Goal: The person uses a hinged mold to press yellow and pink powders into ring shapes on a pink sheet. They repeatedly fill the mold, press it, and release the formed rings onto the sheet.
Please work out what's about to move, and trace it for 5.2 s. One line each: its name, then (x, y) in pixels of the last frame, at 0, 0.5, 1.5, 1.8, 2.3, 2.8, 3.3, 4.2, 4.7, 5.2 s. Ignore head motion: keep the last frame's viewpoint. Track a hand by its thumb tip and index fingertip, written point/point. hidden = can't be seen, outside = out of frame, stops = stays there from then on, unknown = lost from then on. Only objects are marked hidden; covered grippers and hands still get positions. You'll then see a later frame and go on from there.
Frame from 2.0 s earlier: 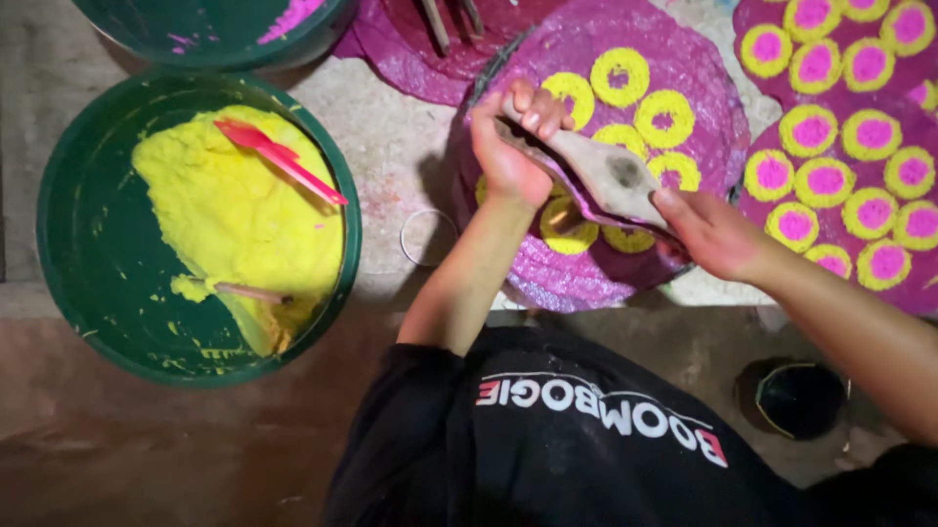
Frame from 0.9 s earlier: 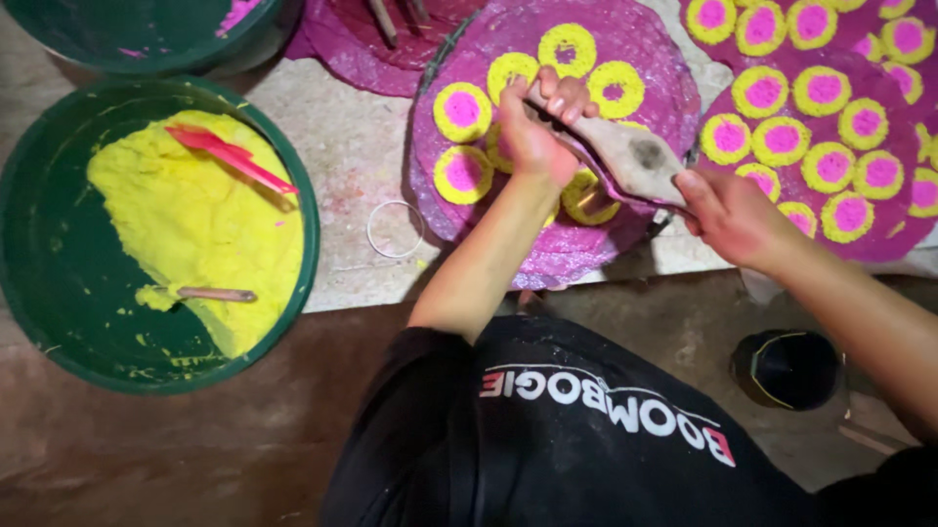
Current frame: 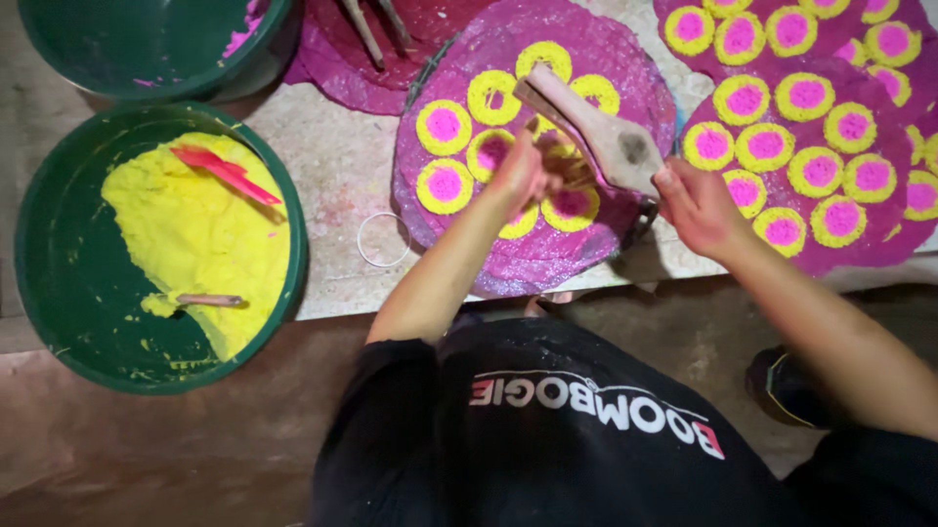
wooden hinged press with pink dough: (613, 146) (629, 141) outside outside outside (14, 56) outside (93, 226) (95, 222) (104, 249)
wooden spatula coated in pink dough: hidden hidden outside (28, 100) (203, 5) (186, 61) (134, 81) (22, 237) (51, 203) (145, 233)
left hand: (533, 120)/(568, 149) (518, 241)/(520, 191) outside outside/(19, 485) (54, 93)/(13, 72) (49, 47)/outside (27, 53)/outside (77, 237)/(64, 208) (150, 259)/(120, 225) (137, 275)/(77, 235)
right hand: (660, 173)/(662, 199) (665, 213)/(665, 183) outside/(281, 474) outside outside (232, 55)/(242, 55) (179, 93)/(161, 95) (58, 280)/(12, 281) (78, 272)/(27, 260) (115, 289)/(74, 270)

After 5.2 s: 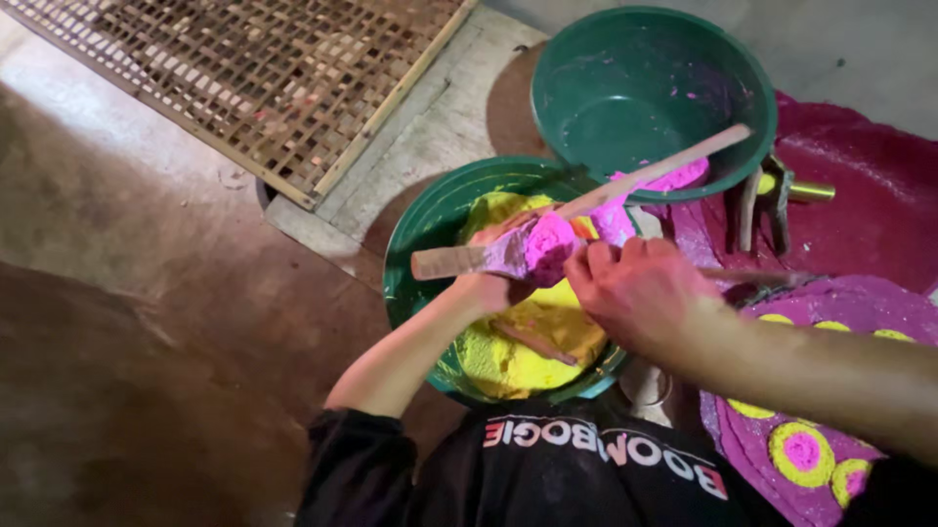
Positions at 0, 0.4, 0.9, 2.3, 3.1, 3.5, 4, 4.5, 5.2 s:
wooden hinged press with pink dough: (554, 239) (534, 225) (493, 196) (723, 276) (829, 382) (860, 453) outside outside (838, 405)
round tray with pink sheet and dough rings: (828, 403) (828, 403) (828, 403) (828, 403) (828, 403) (828, 403) (754, 354) (720, 346) (755, 330)
wooden spatula coated in pink dough: (689, 274) (687, 231) (547, 192) (706, 157) (706, 157) (706, 157) (706, 157) hidden hidden
left hand: (552, 266)/(549, 220) (530, 257)/(528, 190) (491, 209)/(476, 173) (632, 297)/(655, 282) (764, 402)/(802, 387) (783, 491)/(814, 467) (654, 407)/(617, 351) (640, 247)/(650, 231) (658, 257)/(659, 239)
right hand: (610, 280)/(597, 252) (645, 267)/(625, 242) (595, 240)/(585, 190) (878, 243)/(834, 155) outside outside outside (899, 495)/(890, 449) (889, 464)/(805, 451)

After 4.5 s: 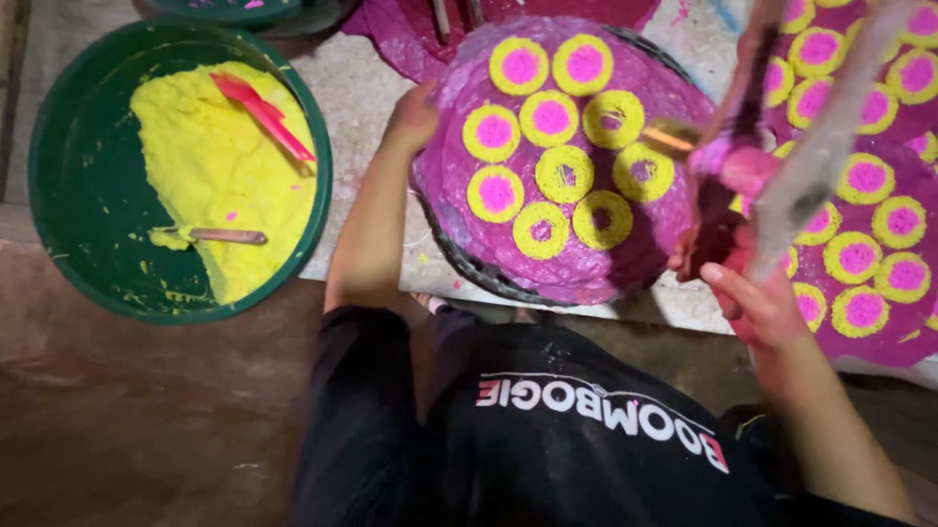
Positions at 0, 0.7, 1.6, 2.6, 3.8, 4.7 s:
wooden hinged press with pink dough: (762, 176) (643, 207) (783, 158) (641, 234) (655, 166) (684, 195)
round tray with pink sheet and dough rings: (564, 158) (559, 145) (557, 150) (593, 135) stops
left hand: (434, 99)/(437, 72) (421, 127)/(420, 98) (448, 84)/(458, 97) (532, 141)/(595, 92) (550, 53)/(574, 41) (591, 88)/(613, 84)
right hand: (709, 271)/(700, 221) (687, 260)/(633, 260) (767, 236)/(740, 188) (708, 269)/(635, 287) (727, 197)/(689, 242) (756, 234)/(719, 280)

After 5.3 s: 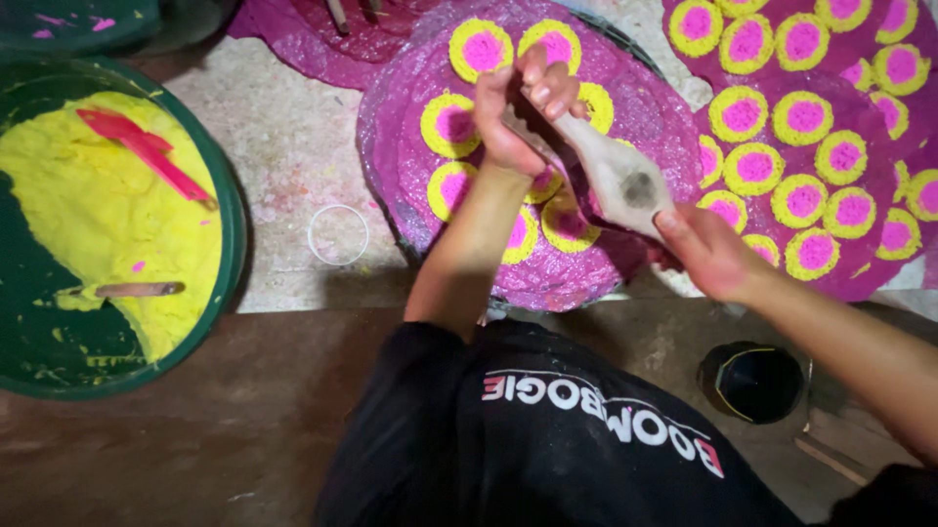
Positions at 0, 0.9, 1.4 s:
wooden hinged press with pink dough: (608, 179) (648, 138) (619, 97)
left hand: (504, 70)/(527, 84) (545, 28)/(561, 42) outside/(532, 0)
right hand: (669, 211)/(651, 241) (707, 167)/(694, 192) (676, 122)/(673, 159)

